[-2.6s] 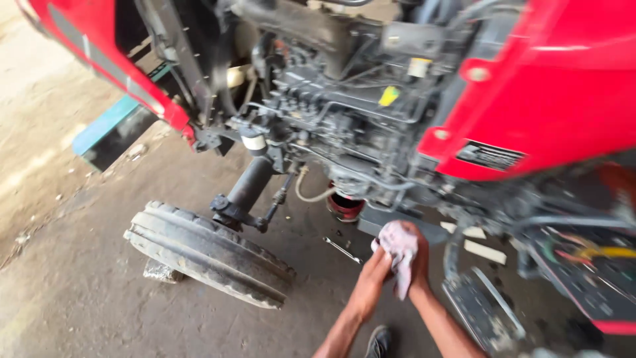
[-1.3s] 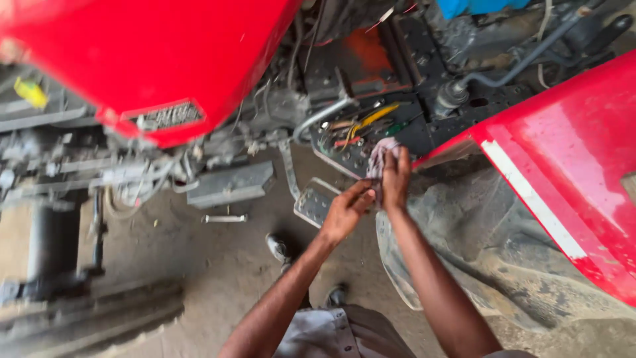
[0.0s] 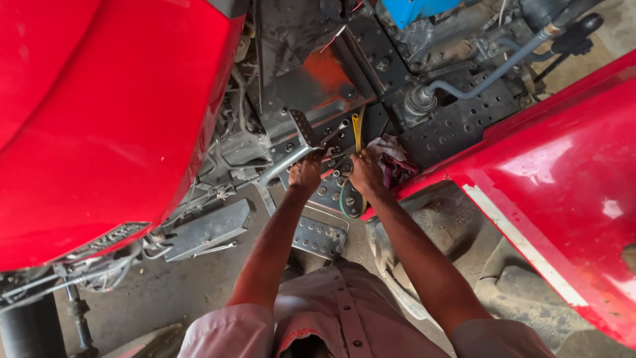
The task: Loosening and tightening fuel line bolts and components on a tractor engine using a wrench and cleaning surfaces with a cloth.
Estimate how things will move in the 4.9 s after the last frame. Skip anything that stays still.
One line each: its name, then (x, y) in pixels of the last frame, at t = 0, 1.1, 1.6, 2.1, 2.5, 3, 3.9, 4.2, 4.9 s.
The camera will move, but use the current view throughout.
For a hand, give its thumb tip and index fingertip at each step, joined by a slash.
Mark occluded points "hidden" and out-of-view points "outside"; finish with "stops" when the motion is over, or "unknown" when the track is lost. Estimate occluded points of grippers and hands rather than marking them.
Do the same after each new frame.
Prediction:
stained pink-white cloth: (392, 157) (392, 157) (365, 147) (304, 236) (331, 280) (328, 229) (360, 184) (351, 156) (418, 167)
silver open-end wrench: hidden hidden (306, 181) (274, 198) (342, 222) (393, 205) (393, 158) (384, 182) (396, 164)
yellow-handled strap filter wrench: (358, 154) (331, 197) (393, 215) stops
left hand: (316, 165)/(320, 155) (311, 190)/(308, 189) (315, 194)/(314, 201) (288, 209)/(300, 207) (336, 238)/(333, 227) (308, 182)/(318, 192) (368, 186)/(362, 175) (349, 157)/(342, 147) (394, 174)/(397, 178)
right hand: (354, 167)/(353, 158) (348, 168)/(354, 155) (381, 136)/(381, 131) (310, 229)/(304, 211) (339, 223)/(329, 218) (404, 185)/(388, 178) (397, 151)/(389, 137) (413, 193)/(398, 182) (403, 197)/(400, 183)

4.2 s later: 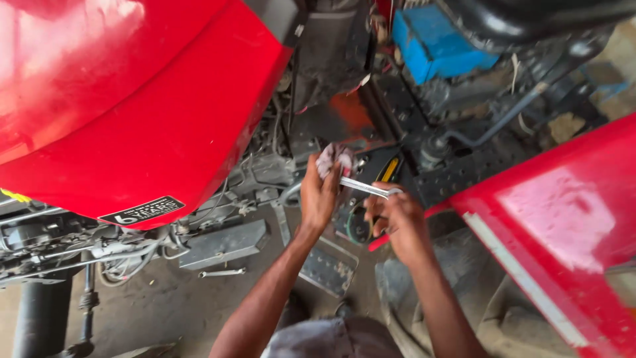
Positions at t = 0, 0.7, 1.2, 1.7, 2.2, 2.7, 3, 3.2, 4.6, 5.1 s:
stained pink-white cloth: (335, 161) (393, 175) (408, 141) (393, 127) (349, 128) (353, 147) (383, 177) (393, 197) (353, 250) outside
silver open-end wrench: (366, 187) (378, 175) hidden hidden hidden (372, 121) (399, 133) (411, 139) (380, 209) outside
silver open-end wrench: hidden hidden hidden hidden hidden hidden hidden hidden (331, 200) outside
left hand: (335, 164)/(329, 158) (376, 182)/(380, 187) (419, 186)/(418, 178) (411, 153)/(403, 146) (361, 137)/(349, 114) (376, 149)/(367, 126) (388, 152)/(383, 160) (408, 157)/(396, 157) (347, 199)/(353, 207) outside
right hand: (391, 195)/(378, 186) (385, 203)/(382, 192) (447, 131)/(421, 120) (421, 101)/(398, 93) (403, 119)/(373, 110) (387, 142)/(369, 142) (402, 145)/(390, 147) (406, 131)/(392, 137) (367, 212)/(367, 222) outside

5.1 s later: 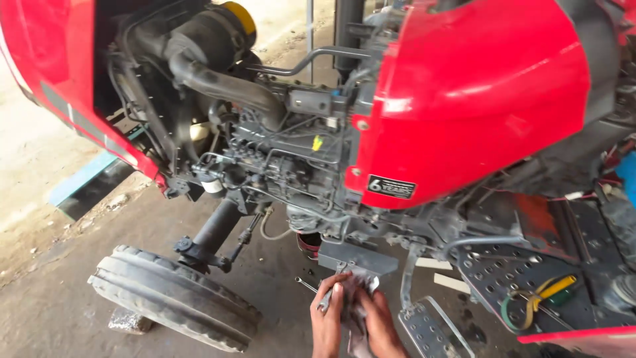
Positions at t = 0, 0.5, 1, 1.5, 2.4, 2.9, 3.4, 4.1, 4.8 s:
stained pink-white cloth: (358, 303) (274, 246) (233, 184) (207, 154) (216, 159) stops
silver open-end wrench: (373, 285) (289, 231) (248, 162) (210, 138) (275, 184) (291, 170) (297, 177) hidden hidden
silver open-end wrench: (331, 290) (237, 255) (194, 180) (164, 164) (247, 183) (281, 173) (286, 176) (284, 169) (294, 169)
left hand: (337, 284)/(346, 278) (245, 242)/(250, 239) (202, 171)/(205, 172) (169, 158)/(172, 154) (242, 193)/(254, 169) (285, 179)/(287, 184) (284, 183)/(287, 186) (279, 169)/(279, 166) (288, 172)/(289, 170)
right hand: (359, 289)/(350, 284) (277, 235)/(275, 227) (232, 165)/(233, 168) (203, 139)/(210, 139) (277, 176)/(272, 176) (292, 172)/(288, 171) (298, 175)/(294, 175) (309, 188)/(309, 191) (312, 185)/(314, 187)

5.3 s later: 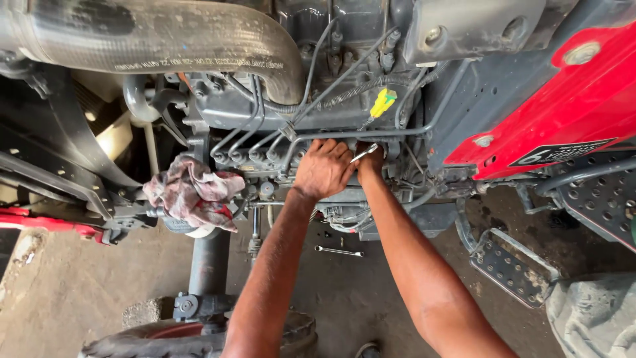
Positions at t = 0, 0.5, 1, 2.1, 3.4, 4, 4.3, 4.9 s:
left hand: (357, 164)/(347, 158) (356, 165)/(349, 156) (357, 163)/(350, 156) (356, 166)/(350, 158) (346, 166)/(347, 155) (341, 160)/(346, 146) (351, 161)/(351, 138) (358, 163)/(351, 143)
right hand: (361, 136)/(358, 140) (360, 137)/(360, 140) (362, 154)/(364, 156) (356, 143)/(353, 143) (358, 160)/(362, 159) (358, 157)/(362, 157) stops

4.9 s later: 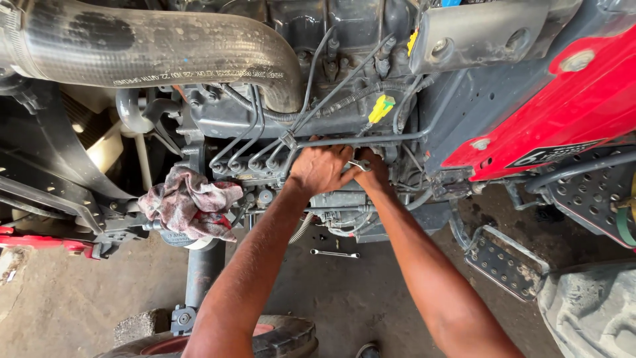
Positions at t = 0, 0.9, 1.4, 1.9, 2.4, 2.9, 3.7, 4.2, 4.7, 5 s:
silver open-end wrench: hidden hidden hidden hidden hidden (306, 204) (293, 205) (355, 145) hidden hidden
silver open-end wrench: (355, 163) (356, 181) (357, 178) (359, 177) (359, 198) hidden hidden (186, 194) stops
left hand: (354, 166)/(347, 146) (345, 173)/(349, 168) (347, 171)/(350, 164) (348, 168)/(352, 161) (355, 195)/(362, 186) (219, 217)/(229, 192) (194, 205)/(187, 199) (333, 159)/(341, 146) (346, 162)/(359, 139) (347, 160)/(355, 144)
right hand: (354, 160)/(356, 155) (354, 157)/(357, 157) (349, 151)/(348, 146) (359, 155)/(359, 158) (358, 161)/(353, 162) (306, 213)/(303, 217) (288, 205)/(281, 208) (356, 148)/(358, 146) (360, 161)/(362, 148) (371, 145)/(364, 139)

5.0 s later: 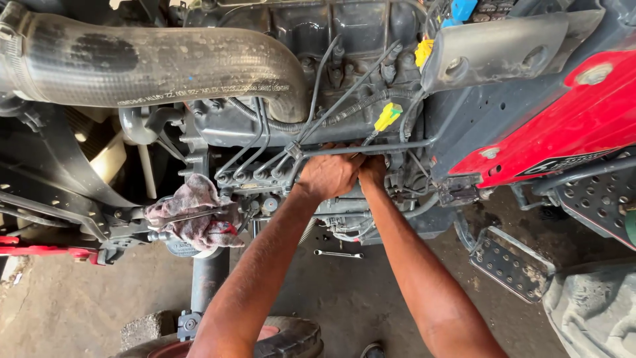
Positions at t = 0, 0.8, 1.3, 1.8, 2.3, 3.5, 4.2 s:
left hand: (354, 171)/(362, 154) (358, 170)/(362, 152) (357, 169)/(358, 152) (361, 160)/(354, 146) (358, 159)/(352, 144) stops
right hand: (376, 149)/(369, 143) (380, 139)/(370, 134) (364, 150)/(359, 155) (356, 164)/(364, 162) (368, 142)/(359, 133) (353, 167)/(355, 173) (357, 159)/(356, 168)

